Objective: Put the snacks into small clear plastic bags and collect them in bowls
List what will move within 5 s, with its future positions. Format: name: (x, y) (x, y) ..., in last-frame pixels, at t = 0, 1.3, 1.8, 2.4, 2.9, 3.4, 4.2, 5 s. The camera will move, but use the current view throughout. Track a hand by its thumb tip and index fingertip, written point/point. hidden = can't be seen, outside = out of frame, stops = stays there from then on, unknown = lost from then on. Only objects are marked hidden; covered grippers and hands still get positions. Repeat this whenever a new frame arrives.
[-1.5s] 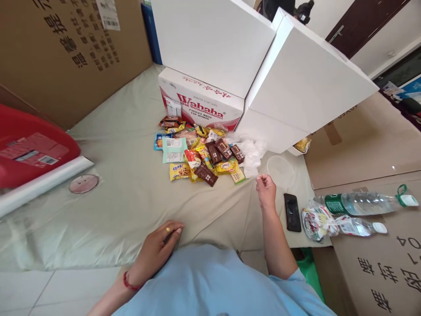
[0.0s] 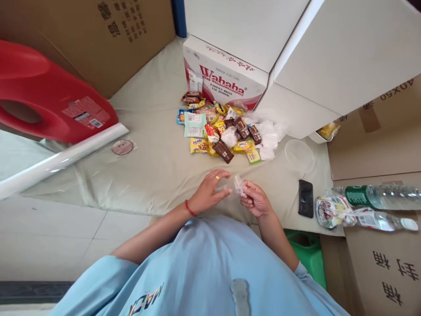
clear plastic bag: (239, 187) (222, 184) (224, 181) (217, 185) (221, 185) (227, 188) (232, 188) (243, 192)
left hand: (231, 189)/(230, 180) (208, 175)/(200, 181) (214, 180)/(207, 184) (195, 176)/(189, 182) (206, 191)/(205, 181) (211, 170)/(208, 176) (212, 186)/(205, 186) (220, 189)/(227, 178)
right hand: (244, 187)/(247, 191) (226, 193)/(230, 181) (221, 191)/(223, 182) (242, 181)/(244, 182) (234, 177)/(233, 178) (249, 185)/(247, 186) (257, 183)/(256, 188) (263, 195)/(261, 197)

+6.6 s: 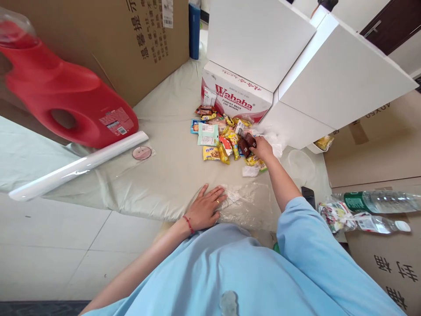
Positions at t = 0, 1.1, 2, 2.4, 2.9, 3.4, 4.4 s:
clear plastic bag: (247, 202) (253, 207) (245, 205) (243, 201) (243, 191) (239, 187) (241, 190)
brown chocolate snack bar: (244, 147) (242, 203) (240, 200) (244, 199) stops
brown chocolate snack bar: (250, 140) (246, 189) (240, 196) (244, 195) stops
left hand: (217, 213)/(227, 198) (223, 209)/(225, 187) (224, 209)/(225, 187) (213, 201)/(220, 186) (215, 192)/(215, 193) (232, 195)/(241, 191) (236, 198)/(241, 192)
right hand: (251, 149)/(252, 141) (250, 197)/(246, 192) (244, 205)/(241, 193) (255, 228)/(252, 206) (264, 201)/(260, 203) (243, 178)/(244, 173) (237, 180)/(235, 169)

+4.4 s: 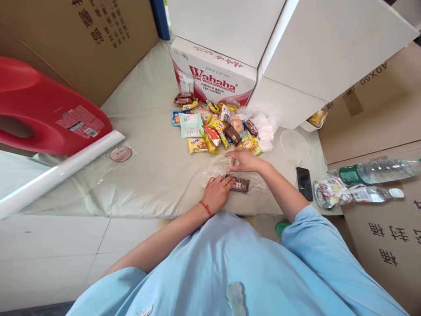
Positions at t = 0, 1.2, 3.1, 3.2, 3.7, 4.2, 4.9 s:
clear plastic bag: (234, 178) (244, 178) (283, 148) stops
clear plastic bag: (241, 157) (241, 157) (241, 157) (241, 157) (236, 159) (235, 180) (231, 180)
brown chocolate snack bar: (239, 186) (236, 180) (282, 149) (282, 151) hidden hidden hidden
brown chocolate snack bar: (239, 183) (236, 178) (283, 148) stops
left hand: (229, 187)/(235, 180) (230, 185)/(232, 182) (198, 191)/(203, 190) (198, 191)/(203, 190) (198, 189)/(202, 189) (233, 179)/(231, 183) (218, 179)/(216, 183)
right hand: (228, 169)/(225, 158) (232, 198)/(222, 192) (289, 135)/(285, 142) (288, 135)/(284, 139) (234, 161)/(232, 162) (239, 181)/(237, 179) (246, 179)/(246, 182)

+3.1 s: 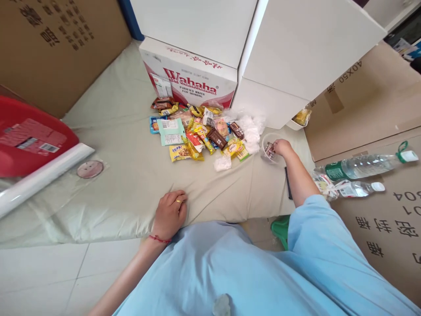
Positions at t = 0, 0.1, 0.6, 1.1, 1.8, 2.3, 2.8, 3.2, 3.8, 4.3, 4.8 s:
clear plastic bag: (222, 163) (222, 163) (221, 166) (219, 189) (215, 188) (218, 196) (216, 197) (222, 192) (220, 201) (212, 188) (208, 182)
left hand: (183, 203)/(189, 200) (183, 203)/(189, 200) (182, 202)/(187, 201) (218, 187)/(217, 192) (202, 189)/(201, 193) (200, 198)/(198, 205) (199, 185)/(205, 187) (211, 194)/(208, 199) (222, 206)/(216, 199) (198, 185)/(194, 190) (183, 168)/(180, 172)
right hand: (275, 136)/(272, 143) (274, 136)/(271, 141) (220, 167)/(218, 168) (225, 189)/(223, 187) (232, 186)/(233, 188) (235, 181)/(237, 186) (232, 185)/(236, 189) (231, 186)/(234, 180) (219, 191)/(219, 192) (230, 188)/(230, 187) (227, 210)/(224, 212)

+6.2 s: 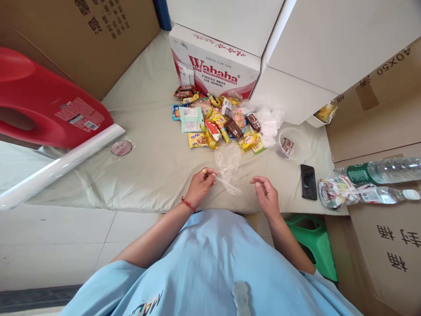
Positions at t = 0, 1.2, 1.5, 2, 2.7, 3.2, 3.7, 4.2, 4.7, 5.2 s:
clear plastic bag: (228, 169) (231, 171) (238, 174) (233, 178) (235, 176) (233, 180) (235, 183) (230, 179) (233, 181) (239, 182)
left hand: (216, 175)/(216, 175) (225, 157)/(218, 151) (234, 167)/(226, 169) (212, 159)/(211, 169) (213, 169)/(207, 183) (212, 176)/(219, 172) (218, 175)/(217, 161) (211, 184)/(206, 166) (225, 179)/(227, 173) (227, 187)/(226, 167)
right hand: (253, 185)/(251, 178) (243, 186)/(246, 187) (248, 184)/(248, 184) (257, 177)/(258, 177) (267, 173)/(267, 175) (237, 191)/(231, 188) unknown

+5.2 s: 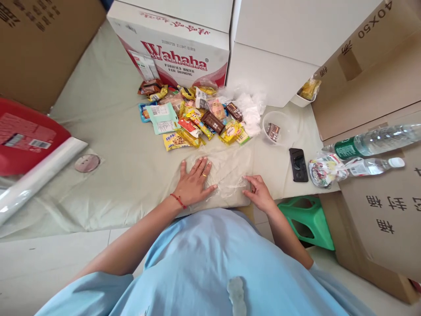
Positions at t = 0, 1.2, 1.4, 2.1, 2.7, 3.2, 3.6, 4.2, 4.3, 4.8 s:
clear plastic bag: (228, 177) (228, 177) (230, 180) (228, 184) (226, 180) (226, 178) (228, 184) (224, 183) (224, 182) (221, 182)
brown chocolate snack bar: (212, 122) (212, 122) (212, 122) (211, 122) (233, 109) (234, 134) (222, 175) (220, 173) (218, 172) (222, 171)
brown chocolate snack bar: (235, 111) (235, 111) (235, 111) (235, 111) (232, 106) (237, 123) (231, 153) (220, 170) (218, 168) (223, 168)
left hand: (215, 184)/(212, 164) (213, 180)/(211, 162) (213, 182)/(212, 164) (210, 183)/(208, 163) (209, 181)/(207, 164) (211, 185)/(206, 162) (212, 191)/(206, 165) (212, 189)/(202, 163) (212, 189)/(202, 163) (185, 195)/(200, 179)
right hand: (243, 189)/(243, 179) (254, 194)/(257, 188) (263, 187)/(265, 183) (217, 132)/(218, 121) (235, 117)/(239, 109) (233, 132)/(233, 125) (223, 165)/(227, 155) (227, 176)/(220, 167) (225, 174)/(219, 165) (239, 202)/(233, 185)

